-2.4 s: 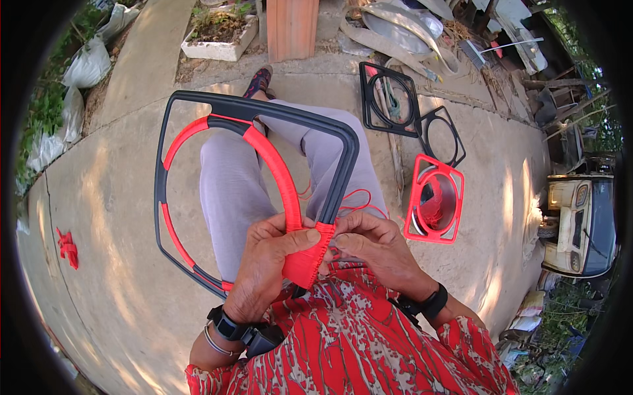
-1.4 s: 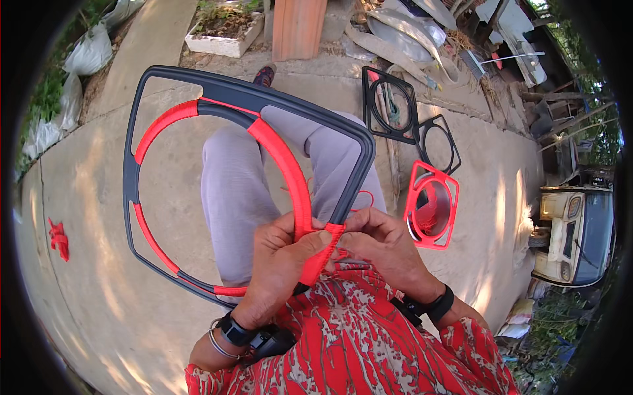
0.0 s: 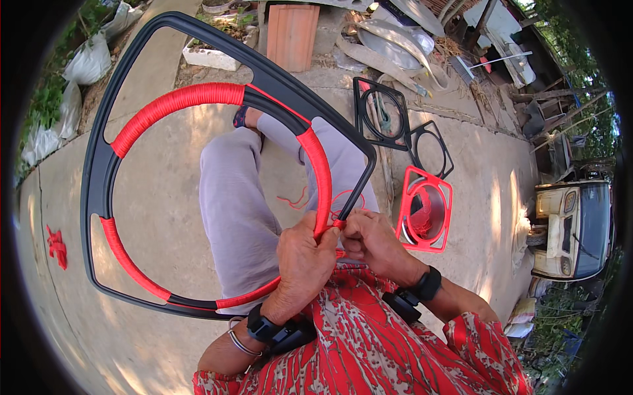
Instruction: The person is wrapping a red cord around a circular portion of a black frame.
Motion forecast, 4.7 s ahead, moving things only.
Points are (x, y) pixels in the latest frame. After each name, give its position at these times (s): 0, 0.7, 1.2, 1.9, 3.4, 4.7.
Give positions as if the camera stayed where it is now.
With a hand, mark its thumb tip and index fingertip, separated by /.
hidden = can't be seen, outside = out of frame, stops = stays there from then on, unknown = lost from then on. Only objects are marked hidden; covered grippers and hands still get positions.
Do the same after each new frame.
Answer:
black square frame with red-wrapped ring: (220, 183) (252, 199) (257, 199) (259, 195) (244, 206) (234, 204)
red cord: (338, 212) (338, 228) (344, 247) (341, 242) (342, 225) (346, 212)
left hand: (334, 229)/(329, 226) (319, 226)/(321, 219) (320, 230)/(322, 226) (310, 217)/(320, 225) (287, 221)/(291, 223) (300, 218)/(304, 224)
right hand: (347, 230)/(357, 229) (345, 231)/(345, 219) (347, 234)/(345, 226) (341, 233)/(341, 224) (348, 255)/(349, 244) (342, 223)/(356, 236)

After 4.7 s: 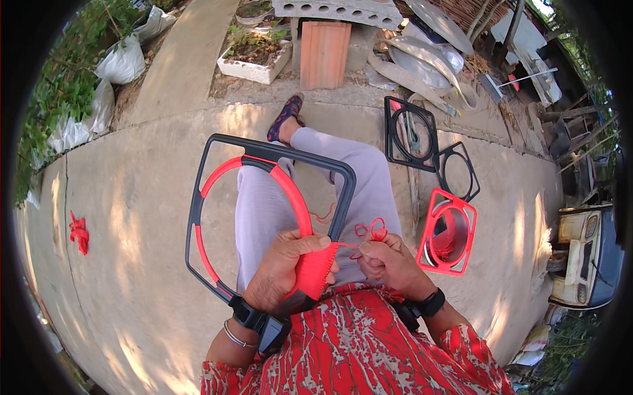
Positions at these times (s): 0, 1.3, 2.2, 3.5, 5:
red cord: (368, 234) (374, 224) (343, 220) (357, 216) (349, 235)
left hand: (325, 237)/(328, 243) (330, 237)/(333, 243) (324, 224)/(334, 236) (326, 232)/(331, 240) (332, 243)/(335, 244)
right hand: (363, 244)/(376, 258) (386, 213)/(385, 207) (339, 220)/(345, 213) (343, 224)/(337, 223) (375, 242)/(370, 233)

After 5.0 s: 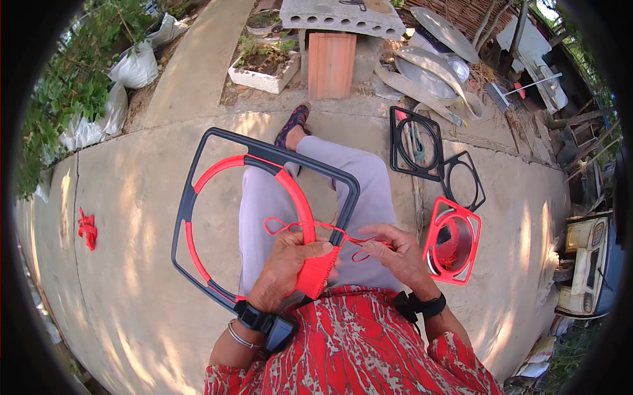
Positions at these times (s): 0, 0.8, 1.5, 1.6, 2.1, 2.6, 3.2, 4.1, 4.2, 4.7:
black square frame with red-wrapped ring: (261, 217) (223, 251) (250, 227) (249, 226) (257, 223) (262, 223) (250, 228) (255, 231) (251, 232) (237, 240)
red cord: (346, 237) (372, 250) (367, 245) (355, 248) (344, 254) (346, 259) (403, 242) (319, 238) (336, 239) (338, 241)
left hand: (328, 243)/(332, 244) (296, 229)/(301, 230) (313, 239)/(315, 240) (311, 238)/(315, 239) (315, 232)/(318, 234) (324, 240)/(323, 235) (310, 240)/(310, 239) stops
right hand: (371, 244)/(366, 236) (436, 268)/(436, 268) (343, 243)/(338, 249) (337, 248)/(335, 255) (343, 252)/(349, 262) (347, 263)/(352, 270) (421, 224)/(412, 218) (341, 238)/(337, 231) (352, 250)/(345, 243) (350, 252)/(338, 242)

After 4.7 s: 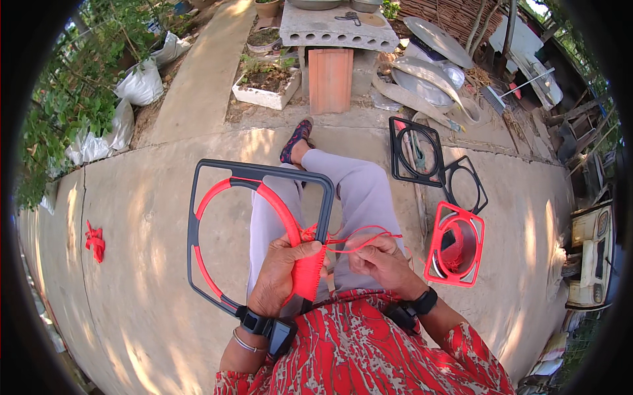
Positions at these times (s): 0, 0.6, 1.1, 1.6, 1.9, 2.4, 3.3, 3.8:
black square frame with red-wrapped ring: (257, 237) (276, 229) (265, 234) (276, 227) (276, 226) (262, 229) (266, 229) (271, 229)
red cord: (354, 240) (346, 226) (412, 222) (391, 236) (343, 215) (397, 262) (365, 260) (359, 232)
left hand: (325, 240)/(329, 236) (339, 241)/(336, 233) (319, 235)/(312, 231) (339, 243)/(330, 236) (331, 242)/(323, 236) (316, 234)/(308, 232) (321, 237)/(314, 233) (317, 228)/(319, 233)
right hand: (365, 251)/(353, 241) (346, 223)/(340, 219) (490, 216)/(486, 222) (437, 239)/(440, 229) (363, 222)/(369, 221) (435, 289)/(433, 286) (343, 266)/(340, 260) (376, 224)/(366, 231)

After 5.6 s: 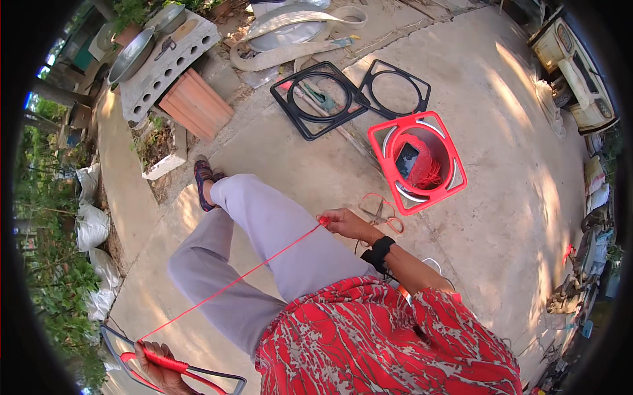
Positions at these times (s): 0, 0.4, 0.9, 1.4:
black square frame with red-wrapped ring: (163, 369) (180, 357) (190, 357) (197, 323)
red cord: (287, 247) (357, 209) (372, 180) (290, 190)
left hand: (134, 342)/(144, 349) (154, 329)/(160, 330) (160, 326)/(166, 326) (225, 291)/(228, 293)
right hand: (326, 228)/(319, 222) (393, 186)/(383, 183) (407, 162)/(400, 157) (311, 165)/(305, 166)

